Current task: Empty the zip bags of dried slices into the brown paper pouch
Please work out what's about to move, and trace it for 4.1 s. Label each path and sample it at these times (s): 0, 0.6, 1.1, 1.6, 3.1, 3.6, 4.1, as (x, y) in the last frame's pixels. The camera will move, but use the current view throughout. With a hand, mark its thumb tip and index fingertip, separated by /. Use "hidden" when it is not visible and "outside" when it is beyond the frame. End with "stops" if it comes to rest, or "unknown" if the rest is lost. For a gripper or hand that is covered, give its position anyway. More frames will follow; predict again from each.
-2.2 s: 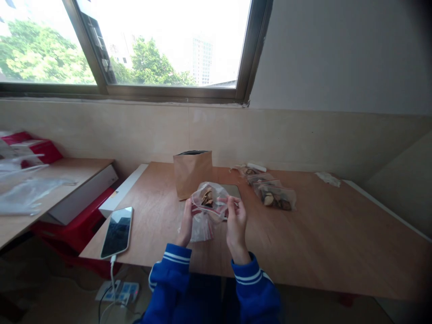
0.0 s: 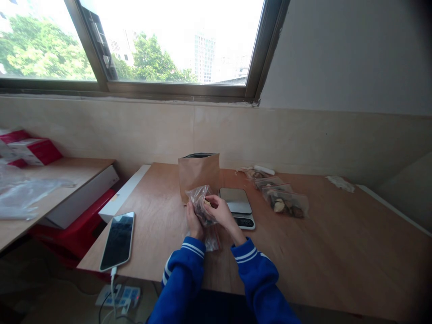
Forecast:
bunch of tan dried slices: (206, 202) (211, 187) (210, 147) (208, 153) hidden hidden hidden
right hand: (204, 204)/(203, 200) (212, 189)/(210, 183) (211, 150)/(208, 147) (209, 155)/(203, 154) (195, 159)/(202, 160) (201, 154)/(202, 160) (201, 210)/(195, 206)

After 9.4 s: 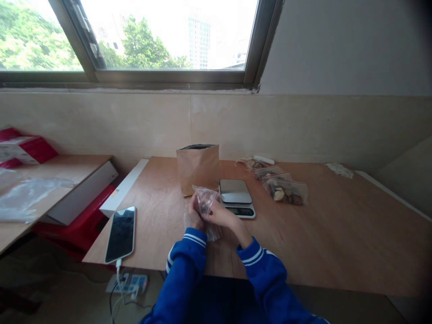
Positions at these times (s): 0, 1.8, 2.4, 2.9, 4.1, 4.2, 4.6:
clear zip bag of tan slices: (206, 202) (202, 199) (201, 198) hidden (214, 200) (222, 203) (251, 224)
bunch of dark-edged dried slices: hidden (203, 160) (197, 139) (197, 150) hidden hidden hidden
right hand: (202, 215)/(194, 203) (204, 161)/(204, 152) (195, 141)/(192, 134) (198, 151)/(192, 149) (218, 204)/(219, 195) (223, 208)/(224, 199) (252, 210)/(245, 209)

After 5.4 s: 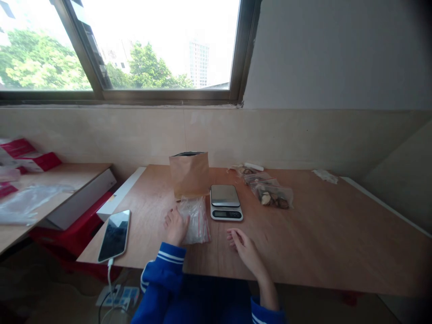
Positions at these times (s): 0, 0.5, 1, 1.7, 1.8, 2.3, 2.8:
clear zip bag of tan slices: (192, 221) (196, 222) (183, 220) stops
clear zip bag of dark round slices: (275, 196) (275, 196) (277, 196) (263, 232) (248, 241) (219, 243) (209, 222)
left hand: (188, 215)/(180, 207) (207, 227)/(199, 213) (197, 225)/(193, 213) (224, 228)/(223, 213) (224, 229)/(224, 221) (216, 228)/(218, 236) (214, 214)/(210, 227)
right hand: (232, 229)/(226, 232) (261, 220)/(259, 215) (273, 204)/(276, 200) (284, 236)/(277, 230) (265, 230)/(258, 227) (241, 224)/(243, 221) (214, 227)/(213, 227)

